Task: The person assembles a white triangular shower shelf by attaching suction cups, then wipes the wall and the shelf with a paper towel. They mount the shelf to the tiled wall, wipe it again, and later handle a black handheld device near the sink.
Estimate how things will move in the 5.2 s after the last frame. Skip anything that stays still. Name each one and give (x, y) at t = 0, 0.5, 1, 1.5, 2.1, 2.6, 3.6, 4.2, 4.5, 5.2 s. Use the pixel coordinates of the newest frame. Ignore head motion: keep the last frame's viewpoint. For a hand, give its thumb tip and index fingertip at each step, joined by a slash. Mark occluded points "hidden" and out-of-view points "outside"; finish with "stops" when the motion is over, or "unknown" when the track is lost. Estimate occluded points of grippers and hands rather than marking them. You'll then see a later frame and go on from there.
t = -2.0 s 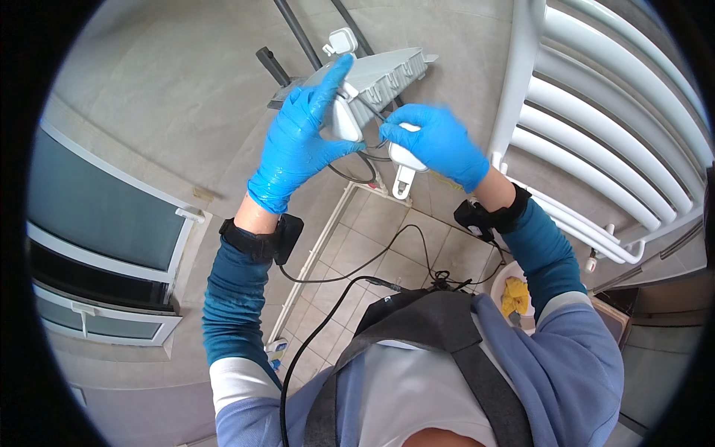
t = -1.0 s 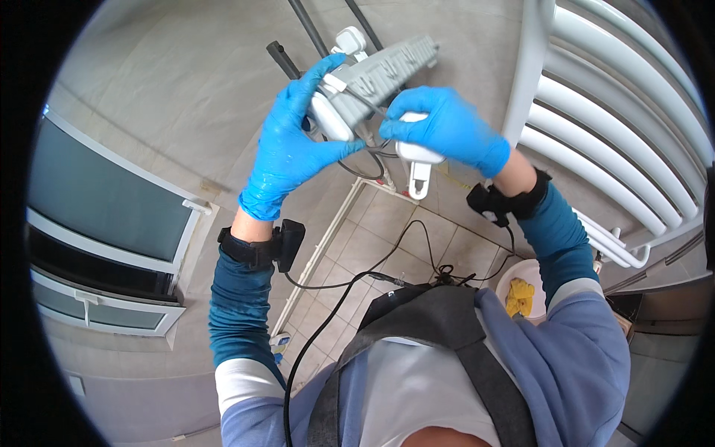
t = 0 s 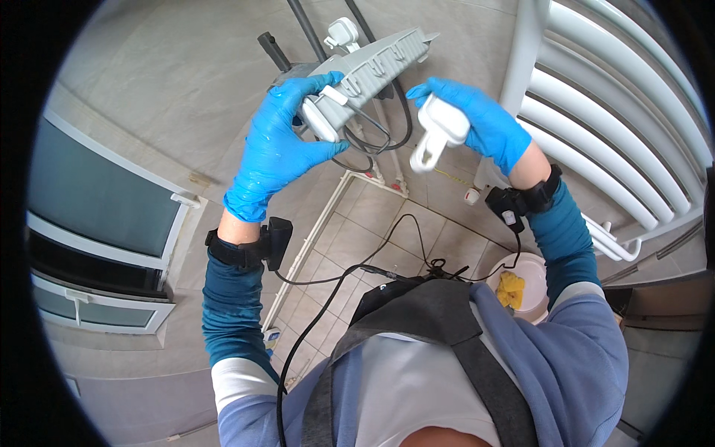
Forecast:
white triangular shower shelf: (366, 74) (349, 86) (332, 95) (348, 85) (354, 89) (338, 85) (334, 104) (367, 80) (354, 83) (339, 93)
white square suction cup: (441, 124) (404, 63) (355, 49) (411, 50) (418, 72) (371, 71) (331, 64) (318, 57) (305, 54) (328, 56)
white square suction cup: (343, 31) (339, 35) (338, 36) (338, 36) (330, 40) (329, 41) hidden hidden hidden hidden
left hand: (339, 143)/(332, 81) (331, 146)/(336, 88) (331, 149)/(333, 93) (332, 150)/(334, 93) (330, 150)/(338, 96) (334, 152)/(341, 100) (331, 151)/(327, 99) (327, 150)/(316, 95) (318, 146)/(308, 96) (328, 149)/(326, 100)
right hand: (431, 88)/(412, 96) (407, 70)/(388, 46) (352, 62)/(329, 38) (414, 41)/(387, 23) (438, 97)/(395, 50) (364, 79)/(365, 51) (313, 78)/(324, 45) (296, 66)/(314, 49) (305, 81)/(307, 27) (356, 119)/(349, 50)

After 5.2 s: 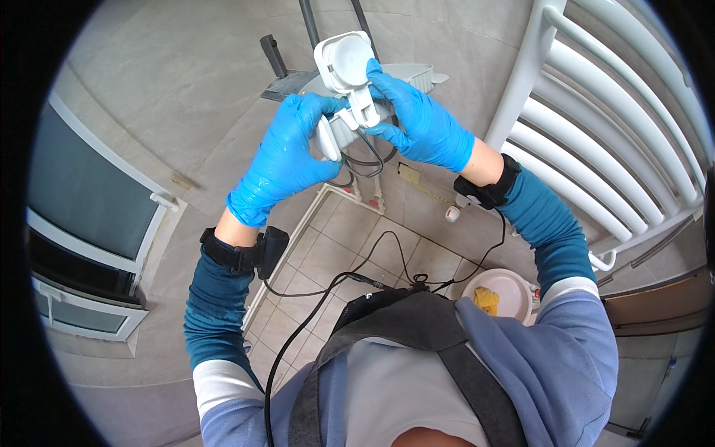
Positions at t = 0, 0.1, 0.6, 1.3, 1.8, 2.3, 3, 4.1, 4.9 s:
white triangular shower shelf: (352, 103) (354, 102) (355, 93) (375, 107) (377, 135) (341, 198) (336, 209) (349, 143) (313, 182)
white square suction cup: (346, 65) (348, 64) (398, 86) (453, 109) (466, 119) (453, 140) (435, 136) (437, 118) (377, 81)
white square suction cup: hidden hidden (347, 43) (341, 50) (306, 73) (238, 158) (236, 208) (401, 193) (220, 237)
left hand: (334, 157)/(338, 109) (334, 156)/(339, 109) (371, 162)/(388, 122) (422, 171)/(443, 121) (308, 145)/(269, 102) (225, 197)/(250, 192) (238, 248)/(249, 233) (374, 304)/(281, 259) (255, 264)/(240, 247)
right hand: (365, 130)/(368, 63) (367, 129)/(370, 65) (410, 149)/(432, 110) (441, 134)/(437, 124) (456, 151)/(449, 136) (456, 171)/(449, 167) (440, 161)/(426, 143) (421, 106)/(412, 100) (406, 114)/(390, 101)

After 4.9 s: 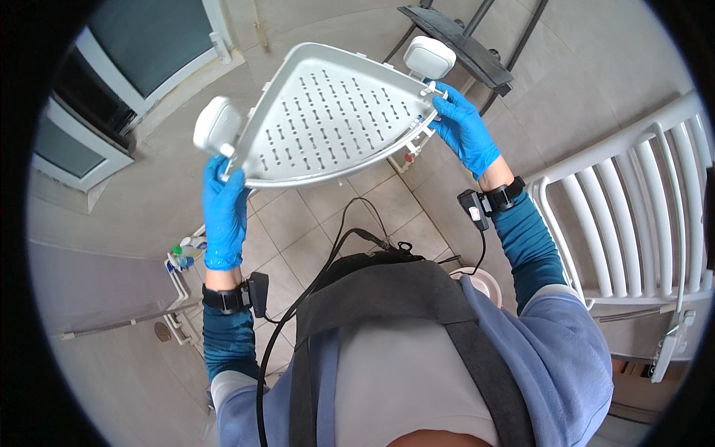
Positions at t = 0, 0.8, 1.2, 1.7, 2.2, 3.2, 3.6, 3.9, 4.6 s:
white triangular shower shelf: (330, 117) (336, 110) (338, 111) (342, 108) (342, 110) (346, 112) (350, 110) (353, 110) (350, 121)
white square suction cup: (429, 58) (438, 51) (447, 53) (453, 55) (456, 57) (461, 63) (470, 48) (480, 54) (482, 73)
white square suction cup: (218, 125) (230, 115) (227, 118) (227, 122) (227, 118) (222, 126) (219, 139) (216, 139) (217, 125)
left hand: (235, 170)/(227, 151) (236, 137)/(249, 126) (236, 136)/(249, 127) (233, 141)/(248, 132) (232, 145)/(241, 133) (232, 152)/(244, 140) (229, 167)/(241, 153) (231, 166)/(240, 151) (222, 150)/(234, 140)
right hand: (438, 99)/(427, 85) (448, 80)/(443, 76) (453, 82)/(449, 77) (458, 84)/(453, 78) (460, 87)/(456, 80) (465, 91)/(464, 80) (478, 78)/(474, 66) (485, 80)/(479, 68) (472, 109)/(474, 88)

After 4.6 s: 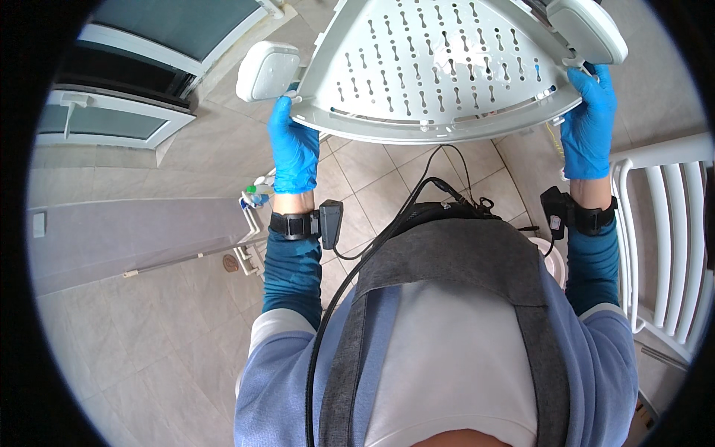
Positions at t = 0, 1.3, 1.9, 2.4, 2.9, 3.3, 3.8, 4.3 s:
white triangular shower shelf: (430, 65) (427, 57) (421, 64) (422, 77) (424, 79) (431, 84) (443, 87) (438, 68)
white square suction cup: (587, 30) (555, 25) (575, 43) (598, 57) (597, 72) (610, 87) (615, 102) (603, 95)
white square suction cup: (268, 72) (267, 53) (271, 65) (263, 87) (275, 73) (288, 96) (294, 92) (292, 69)
left hand: (280, 97)/(295, 84) (272, 87)/(290, 75) (281, 95)/(298, 81) (278, 120)/(288, 100) (270, 110)/(289, 95) (292, 104)/(292, 82) (298, 96)/(303, 83) (286, 94)/(309, 80)
right hand: (574, 70)/(575, 46) (561, 52)/(542, 40) (573, 72)/(560, 55) (583, 83)/(578, 62) (573, 91)/(569, 74) (583, 99)/(580, 82) (601, 117)/(590, 104) (582, 108)/(582, 85)

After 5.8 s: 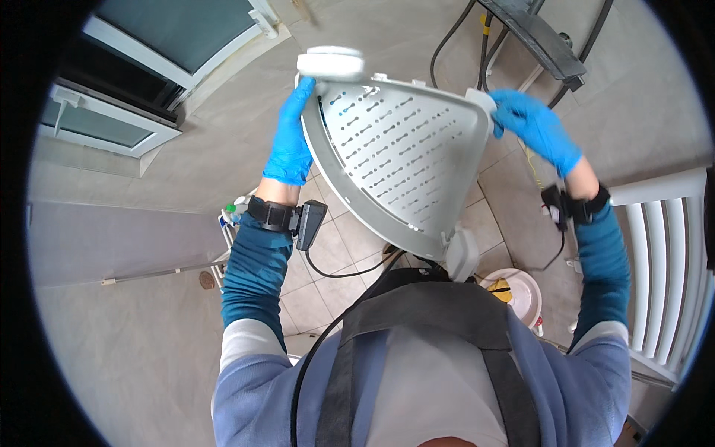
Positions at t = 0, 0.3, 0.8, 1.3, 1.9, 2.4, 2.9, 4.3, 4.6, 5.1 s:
white triangular shower shelf: (393, 156) (408, 152) (417, 165) (412, 169) (391, 176) (385, 185) (392, 185) (330, 117) (318, 105) (333, 102)
white square suction cup: (461, 254) (462, 243) (444, 245) (443, 249) (405, 232) (416, 253) (422, 258) (419, 148) (419, 106) (442, 101)
white square suction cup: (331, 65) (384, 65) (427, 111) (431, 115) (438, 156) (424, 181) (415, 154) (278, 63) (235, 68) (240, 68)
left hand: (303, 82)/(322, 76) (339, 73)/(348, 60) (377, 107)/(365, 78) (377, 113)/(361, 79) (392, 147)/(361, 87) (374, 153)/(356, 101) (364, 134)/(352, 93) (255, 92)/(252, 81) (235, 97)/(238, 91) (241, 101)/(251, 91)
right hand: (500, 115)/(489, 113) (453, 40)/(445, 31) (391, 80)/(363, 72) (381, 83)/(370, 80) (377, 91)/(327, 92) (359, 104)/(317, 105) (354, 99)/(313, 97) (459, 62)/(433, 37) (461, 138)/(454, 100) (437, 119)/(419, 114)

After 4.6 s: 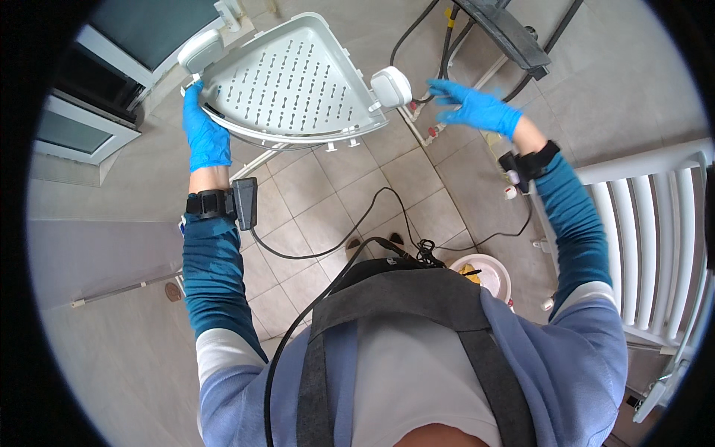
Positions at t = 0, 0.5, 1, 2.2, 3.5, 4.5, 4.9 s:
white triangular shower shelf: (286, 89) (304, 82) (309, 81) (313, 86) (302, 72) (302, 59) (301, 56)
white square suction cup: (391, 87) (419, 77) (431, 69) (439, 47) (448, 48) (450, 107) (453, 87)
white square suction cup: (201, 51) (207, 49) (214, 49) (212, 71) (191, 52) (174, 73) (174, 56)
left hand: (200, 82)/(203, 77) (207, 83)/(217, 75) (216, 89)/(220, 80) (217, 94)/(238, 87) (199, 84)/(216, 64) (198, 100)/(202, 63) (196, 92)/(199, 53)
right hand: (437, 116)/(427, 80) (413, 97)/(392, 94) (418, 89)/(406, 87) (437, 75)/(426, 81) (432, 107)/(439, 72) (424, 125)/(445, 87) (427, 116)/(443, 77)

